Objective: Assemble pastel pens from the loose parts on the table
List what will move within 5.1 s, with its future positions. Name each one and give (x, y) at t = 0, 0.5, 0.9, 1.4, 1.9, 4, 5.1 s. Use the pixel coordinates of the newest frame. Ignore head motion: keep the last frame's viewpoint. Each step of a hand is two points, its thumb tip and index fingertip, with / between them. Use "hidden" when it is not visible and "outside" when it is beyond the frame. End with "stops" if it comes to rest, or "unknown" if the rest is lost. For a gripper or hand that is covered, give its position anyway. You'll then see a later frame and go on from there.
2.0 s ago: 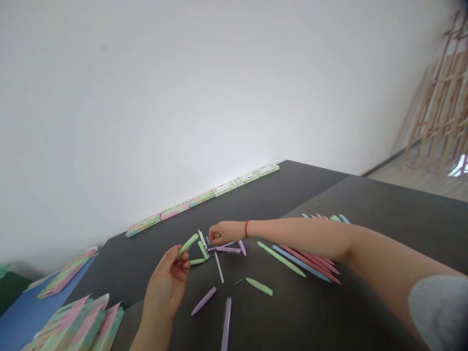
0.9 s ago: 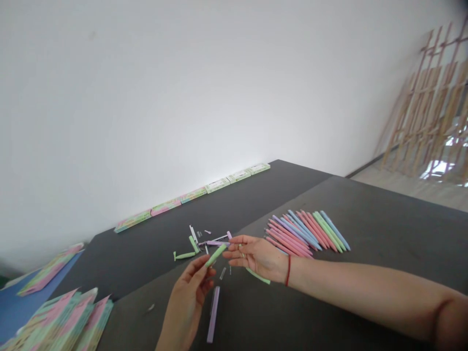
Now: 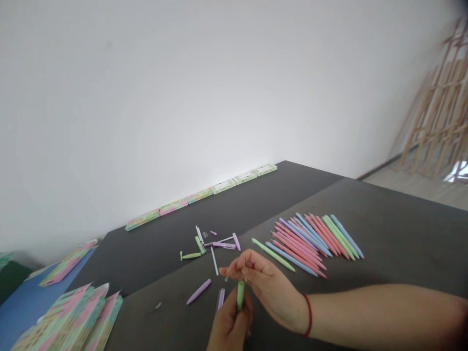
green pen barrel: (241, 295) (241, 299) (232, 294) (223, 293) (250, 308) (262, 314) (239, 300)
green tapered pen tip section: (260, 283) (260, 283) (260, 283) (260, 283) (254, 274) (256, 287) (256, 287)
white ink refill: (214, 260) (214, 260) (214, 260) (214, 260) (214, 260) hidden (250, 267)
left hand: (253, 309)/(252, 316) (253, 304)/(256, 305) (235, 292)/(242, 296) (228, 282)/(235, 283) (254, 312)/(260, 309) (262, 328)/(264, 315) (245, 299)/(248, 302)
right hand: (241, 267)/(241, 269) (241, 284)/(237, 289) (240, 284)/(224, 280) (251, 270)/(252, 266) (253, 282)/(252, 271) unknown

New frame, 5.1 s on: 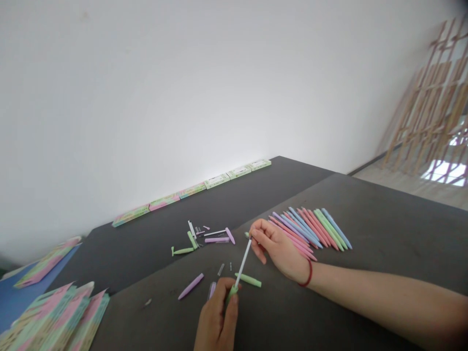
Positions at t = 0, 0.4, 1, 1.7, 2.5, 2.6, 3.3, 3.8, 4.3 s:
green pen barrel: (232, 293) (224, 285) hidden hidden hidden hidden (226, 290) (232, 294) (233, 295)
green tapered pen tip section: (249, 280) (249, 280) (248, 267) (246, 253) (247, 246) (246, 246) (240, 277) (241, 289) (242, 289)
white ink refill: (244, 261) (233, 273) (233, 279) (223, 270) (225, 272) (225, 271) hidden hidden hidden
left hand: (238, 292)/(241, 295) (228, 288)/(232, 281) (229, 289)/(233, 292) (222, 282)/(225, 293) (223, 281)/(224, 292) (222, 281)/(223, 292) (226, 294)/(232, 289) (228, 298)/(236, 296) (229, 298)/(235, 300)
right hand: (251, 229)/(252, 239) (239, 264)/(240, 266) (239, 273)/(239, 274) (246, 257)/(253, 263) (244, 248)/(246, 251) (244, 248)/(245, 251) (237, 284)/(238, 282) (239, 284)/(248, 299) (240, 289)/(246, 292)

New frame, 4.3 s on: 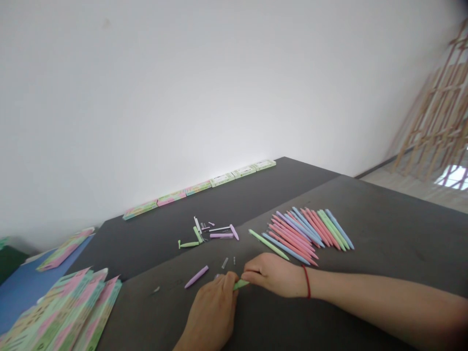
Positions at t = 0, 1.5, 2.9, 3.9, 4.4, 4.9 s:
green pen barrel: (235, 287) (237, 283) (199, 282) (209, 281) (238, 250) (253, 242)
green tapered pen tip section: (244, 282) (245, 279) (228, 304) (238, 307) (254, 265) (263, 253)
left hand: (232, 289)/(238, 292) (230, 288)/(236, 293) (188, 263)/(198, 284) (200, 262)/(206, 283) (189, 269)/(190, 253) (162, 264)/(168, 253)
right hand: (243, 281)/(249, 285) (245, 277)/(250, 286) (236, 313)/(236, 319) (237, 333)/(239, 314) (251, 265)/(262, 266) (265, 252)/(267, 241)

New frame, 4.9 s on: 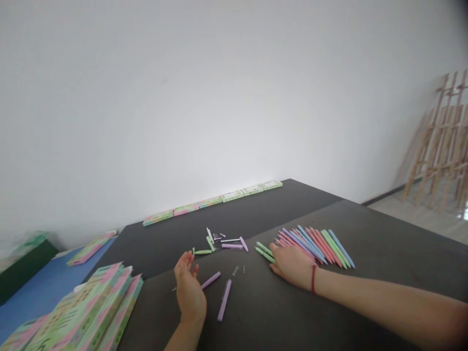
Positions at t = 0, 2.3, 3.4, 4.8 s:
green tapered pen tip section: (272, 259) (283, 260) stops
green pen barrel: (211, 244) (216, 245) (246, 274) (224, 269)
left hand: (184, 264)/(188, 255) (188, 263)/(191, 254) (191, 276)/(196, 272) (222, 261)/(225, 264)
right hand: (273, 264)/(274, 255) (212, 248)/(219, 247) (248, 277)/(238, 271) (238, 266)/(238, 269)

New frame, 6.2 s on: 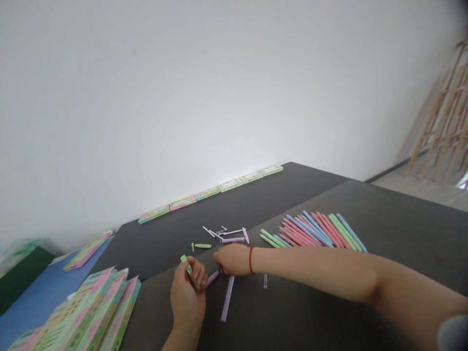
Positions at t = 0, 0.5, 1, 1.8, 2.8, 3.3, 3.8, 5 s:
green pen barrel: (190, 272) (183, 269) (185, 268) (187, 267) (187, 267) (229, 267) (229, 270) (186, 267)
purple tapered pen tip section: (213, 278) (205, 298) stops
right hand: (224, 269)/(220, 264) (263, 255)/(261, 253) (230, 264)/(229, 263) (245, 262)/(244, 262) (239, 260)/(238, 258) (239, 253)/(241, 250) (237, 264)/(232, 258) unknown

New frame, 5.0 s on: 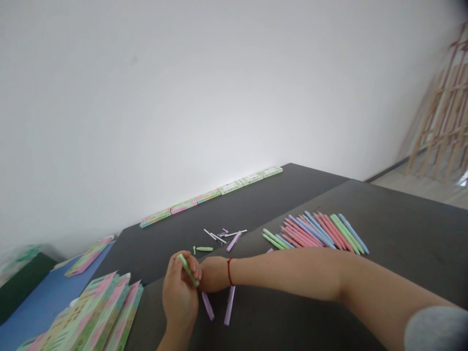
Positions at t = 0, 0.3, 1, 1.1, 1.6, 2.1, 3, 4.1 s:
green pen barrel: (189, 270) (188, 268) (189, 268) (191, 269) (206, 259) (232, 277) (226, 274) (210, 267)
small green pen plunger: (209, 273) (209, 273) (209, 273) (209, 273) hidden hidden (237, 257) (235, 247)
left hand: (184, 256)/(190, 257) (184, 255)/(191, 252) (187, 256)/(192, 255) (190, 258)/(196, 256) (209, 257)/(211, 253) (229, 281)/(233, 277) (230, 277)/(229, 280) (221, 267)/(218, 272)

